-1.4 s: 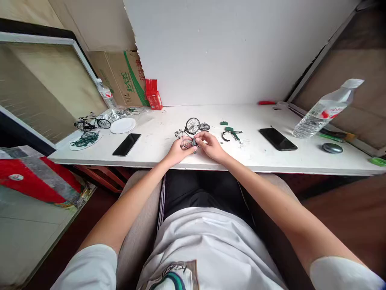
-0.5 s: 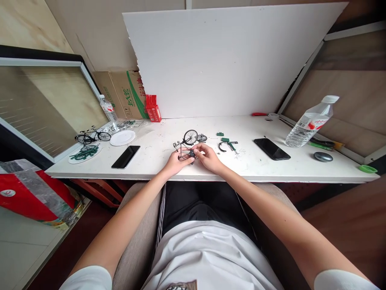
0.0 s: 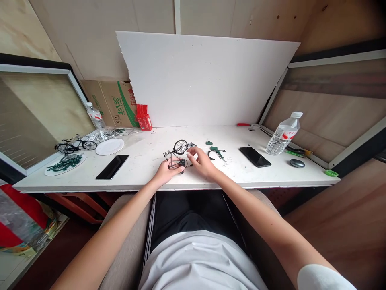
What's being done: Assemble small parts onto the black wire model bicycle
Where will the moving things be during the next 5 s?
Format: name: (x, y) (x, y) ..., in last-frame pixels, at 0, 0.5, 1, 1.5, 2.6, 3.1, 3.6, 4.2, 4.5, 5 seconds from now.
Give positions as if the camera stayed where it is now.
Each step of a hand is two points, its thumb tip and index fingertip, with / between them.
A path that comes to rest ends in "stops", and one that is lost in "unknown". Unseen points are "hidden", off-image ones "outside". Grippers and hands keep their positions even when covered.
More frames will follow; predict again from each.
right hand: (188, 154)/(187, 153) (210, 139)/(211, 142) (198, 155)/(193, 152) (211, 145)/(213, 138) unknown

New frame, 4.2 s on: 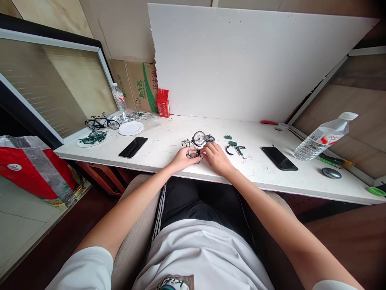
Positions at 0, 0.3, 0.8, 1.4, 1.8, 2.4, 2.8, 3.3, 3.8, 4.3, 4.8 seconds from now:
left hand: (203, 159)/(199, 151) (204, 158)/(199, 150) (203, 158)/(200, 150) (204, 160)/(201, 152) (203, 160)/(201, 152) (206, 158)/(202, 153) (207, 156)/(207, 156) (207, 157)/(205, 156) stops
right hand: (202, 154)/(200, 154) (202, 154)/(200, 154) (202, 154)/(201, 155) (203, 154)/(203, 156) (202, 153)/(203, 155) (203, 151)/(202, 149) (203, 150)/(202, 150) (204, 150)/(203, 150) (203, 151)/(203, 150) (210, 150)/(211, 153) (216, 155)/(215, 156)

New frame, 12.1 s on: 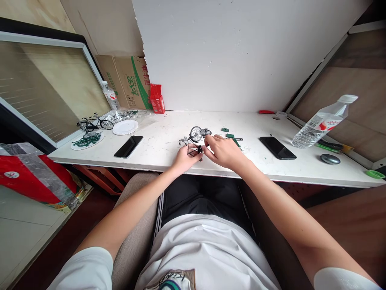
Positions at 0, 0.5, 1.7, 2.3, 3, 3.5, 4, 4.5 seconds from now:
partly assembled black model bicycle: (193, 143) (191, 142) (185, 141) (187, 138) (188, 141) stops
small black screwdriver: (205, 146) (202, 146) (203, 147) (213, 146) stops
left hand: (206, 154)/(199, 149) (202, 153)/(196, 147) (199, 151)/(191, 146) (197, 145)/(190, 143) (197, 147)/(191, 145) (198, 147)/(192, 147) stops
right hand: (203, 146)/(207, 147) (201, 147)/(208, 151) (201, 142)/(205, 156) (210, 147)/(210, 148) (231, 136)/(225, 137) (218, 136)/(213, 132) (210, 133)/(204, 132) unknown

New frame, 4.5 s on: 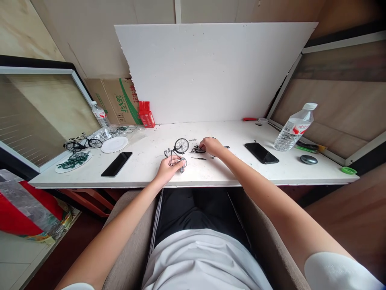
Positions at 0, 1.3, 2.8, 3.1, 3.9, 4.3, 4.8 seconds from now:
loose miniature spoked wheel: hidden (200, 153) (206, 151) (206, 151) (213, 147) stops

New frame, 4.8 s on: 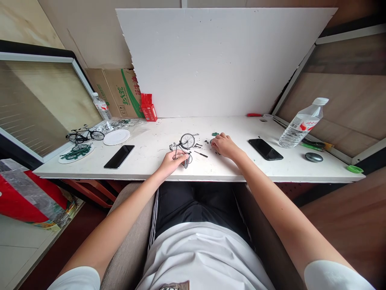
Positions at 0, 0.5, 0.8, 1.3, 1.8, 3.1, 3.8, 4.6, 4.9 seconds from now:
small black screwdriver: (202, 154) hidden hidden hidden hidden hidden (199, 155) (191, 148) (191, 150)
right hand: (213, 144)/(212, 148) (192, 149)/(194, 153) (190, 152)/(190, 156) (191, 154)/(190, 158) (190, 155)/(188, 158) (189, 155)/(186, 157) (203, 153)/(204, 155) (198, 144)/(191, 148) (197, 146)/(190, 150)

